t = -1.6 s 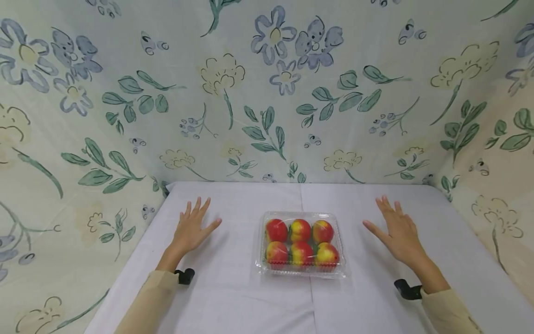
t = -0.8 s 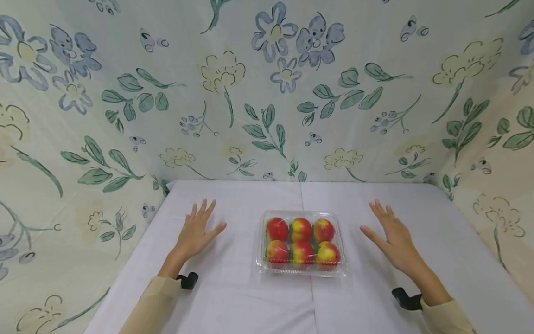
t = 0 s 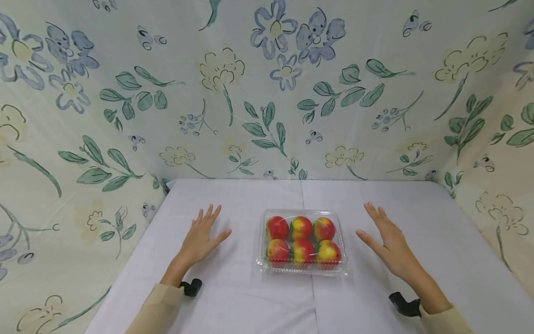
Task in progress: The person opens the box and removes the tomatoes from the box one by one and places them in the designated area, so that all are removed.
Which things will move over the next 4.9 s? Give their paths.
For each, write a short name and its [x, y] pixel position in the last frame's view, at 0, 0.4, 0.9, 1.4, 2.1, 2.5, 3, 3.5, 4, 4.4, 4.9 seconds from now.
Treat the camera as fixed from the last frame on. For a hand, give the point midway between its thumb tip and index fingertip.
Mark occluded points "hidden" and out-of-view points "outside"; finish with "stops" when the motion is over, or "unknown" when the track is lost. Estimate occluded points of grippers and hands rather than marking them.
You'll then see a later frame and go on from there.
right hand: [367, 219] [358, 224] [345, 234] [332, 244] [320, 256] [318, 258] [315, 258] [312, 259] [307, 260] [304, 259] [302, 261]

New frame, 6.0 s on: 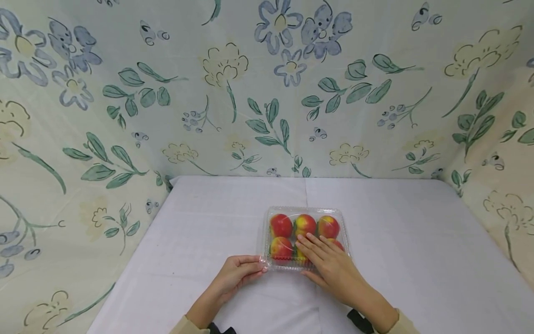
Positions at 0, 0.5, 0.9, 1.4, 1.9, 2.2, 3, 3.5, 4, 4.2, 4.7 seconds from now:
clear plastic hinged box lid: [306, 237] [307, 237] [307, 236] [308, 236] [307, 236] [308, 235] [308, 231] [308, 228] [308, 225] [308, 223] [307, 217]
right hand: [303, 261] [304, 261] [303, 261] [304, 260] [304, 259] [303, 258] [306, 255] [307, 252] [309, 246] [309, 243] [311, 236]

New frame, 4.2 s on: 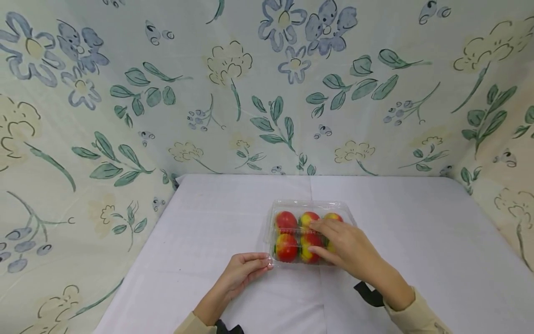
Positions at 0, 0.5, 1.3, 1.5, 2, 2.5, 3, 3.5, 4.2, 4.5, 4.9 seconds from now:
clear plastic hinged box lid: [312, 221] [312, 215] [312, 207] [312, 204] [312, 199] [313, 194] [313, 190] [313, 188] [312, 185] stops
right hand: [314, 241] [315, 234] [318, 217] [320, 212] [330, 202] [340, 194] [349, 186] [355, 179] [362, 177] stops

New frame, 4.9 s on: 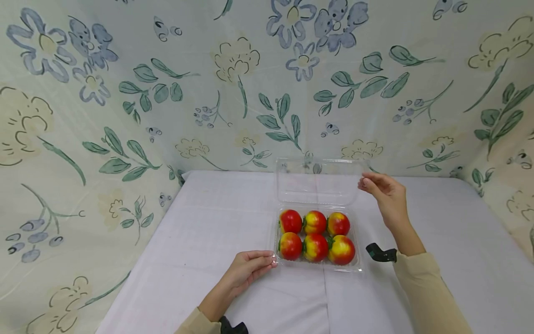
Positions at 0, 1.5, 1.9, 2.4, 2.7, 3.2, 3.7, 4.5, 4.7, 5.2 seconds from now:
clear plastic hinged box lid: [318, 182] [317, 176] [315, 175] [315, 175] [314, 176] [314, 179] [312, 186] [312, 189] stops
right hand: [370, 178] [360, 176] [360, 175] [359, 173] [357, 173] [356, 175] [354, 177] [353, 181] [352, 183] [352, 186]

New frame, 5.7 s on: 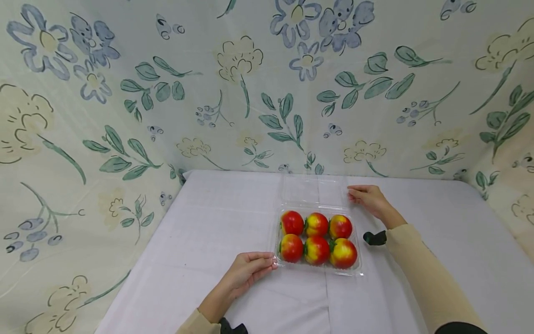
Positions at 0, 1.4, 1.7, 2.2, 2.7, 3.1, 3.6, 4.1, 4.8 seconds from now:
left hand: [278, 260] [269, 243] [267, 239] [268, 232] [271, 226] [273, 223] [276, 221] [280, 221] [282, 222]
right hand: [355, 190] [371, 185] [373, 187] [375, 194] [376, 203] [371, 211] [367, 226] [362, 235] [356, 244]

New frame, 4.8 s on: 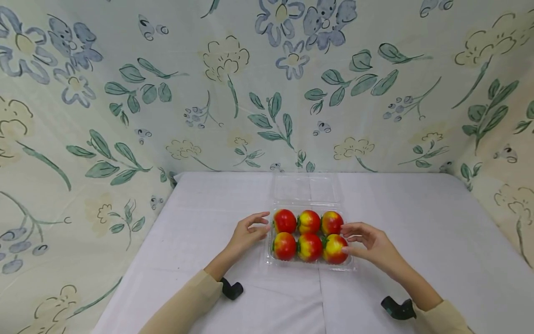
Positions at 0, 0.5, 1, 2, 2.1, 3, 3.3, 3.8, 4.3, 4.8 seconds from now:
right hand: [347, 239] [344, 242] [342, 244] [338, 249] [338, 249] [338, 249] [338, 249] [340, 248] [342, 247] [345, 245]

